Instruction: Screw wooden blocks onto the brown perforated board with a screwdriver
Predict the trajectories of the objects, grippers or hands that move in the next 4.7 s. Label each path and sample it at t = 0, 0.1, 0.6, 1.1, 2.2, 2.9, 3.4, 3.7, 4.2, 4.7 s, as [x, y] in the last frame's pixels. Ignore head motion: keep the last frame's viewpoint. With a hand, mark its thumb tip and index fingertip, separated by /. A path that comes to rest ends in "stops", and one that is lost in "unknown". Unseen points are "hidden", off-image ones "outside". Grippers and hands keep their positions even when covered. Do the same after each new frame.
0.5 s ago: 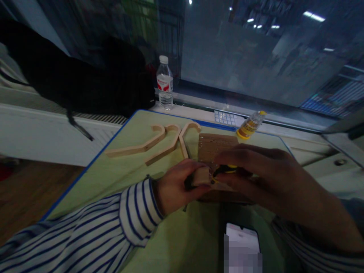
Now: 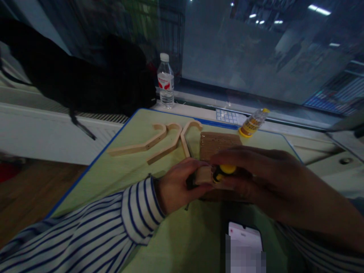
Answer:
yellow and black screwdriver: [225, 171] [226, 171] [226, 168] [231, 169] [236, 168] [238, 165] [233, 164] [234, 163] [237, 159] [232, 162]
left hand: [211, 187]/[211, 167] [211, 187]/[211, 167] [211, 187]/[210, 168] [210, 186]/[211, 166] [229, 178]/[233, 171] [229, 182]/[231, 173] [229, 189]/[232, 176] [233, 182]/[228, 175] [230, 174]/[233, 180] [235, 181]/[229, 176]
right hand: [227, 186]/[209, 167] [226, 187]/[212, 170] [227, 183]/[213, 167] [226, 183]/[217, 172] [238, 182]/[216, 159] [239, 181]/[221, 154] [234, 175]/[218, 156] [241, 174]/[218, 150] [235, 166]/[230, 161] [241, 172]/[219, 152]

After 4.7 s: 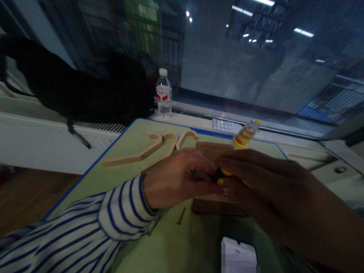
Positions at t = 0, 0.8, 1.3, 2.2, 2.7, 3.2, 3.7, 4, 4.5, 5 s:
left hand: [227, 194]/[222, 188] [222, 194]/[225, 188] [220, 188]/[222, 188] [227, 191]/[221, 187] [219, 184]/[228, 190] [225, 191]/[223, 185] [219, 186]/[225, 191] [228, 196]/[225, 183] [222, 187]/[226, 190] [223, 196]/[226, 186]
right hand: [231, 185]/[210, 165] [222, 183]/[219, 171] [231, 188]/[207, 168] [228, 187]/[211, 164] [219, 179]/[217, 168] [220, 189]/[207, 164] [218, 187]/[216, 174] [218, 188]/[213, 169] [225, 188]/[211, 171] [217, 180]/[214, 169]

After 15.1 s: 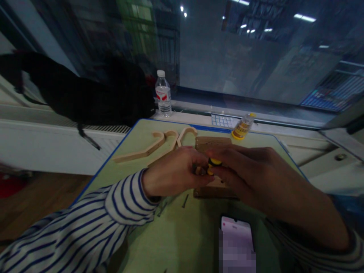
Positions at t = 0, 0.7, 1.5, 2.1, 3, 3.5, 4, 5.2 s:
yellow and black screwdriver: [214, 164] [216, 163] [215, 165] [214, 162] [210, 174] [212, 173] [203, 174] [217, 165]
left hand: [211, 177]/[208, 179] [218, 179]/[211, 177] [216, 180]/[209, 181] [215, 179]/[212, 182] [201, 187]/[202, 183] [199, 185]/[199, 184] [218, 182]/[214, 182] [221, 183]/[219, 183]
right hand: [220, 170]/[208, 161] [217, 173]/[212, 165] [216, 174]/[202, 161] [213, 170]/[204, 158] [222, 172]/[209, 171] [220, 171]/[212, 163] [212, 171]/[204, 163] [220, 171]/[219, 167]

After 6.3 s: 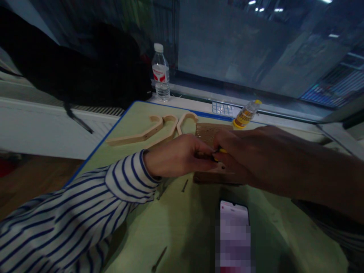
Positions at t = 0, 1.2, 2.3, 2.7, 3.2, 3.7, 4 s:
yellow and black screwdriver: [221, 152] [218, 150] [268, 159] [254, 174] [257, 183] [256, 187] [256, 187]
left hand: [218, 167]/[217, 172] [218, 165]/[219, 167] [185, 179]/[181, 149] [162, 188]/[160, 183] [138, 220]/[137, 219] [93, 221]/[100, 210] [131, 204]/[134, 196]
right hand: [221, 161]/[215, 161] [218, 158]/[220, 153] [267, 163]/[267, 158] [252, 176]/[249, 171] [255, 203]/[245, 193] [178, 259]/[170, 263] [177, 237]/[171, 241]

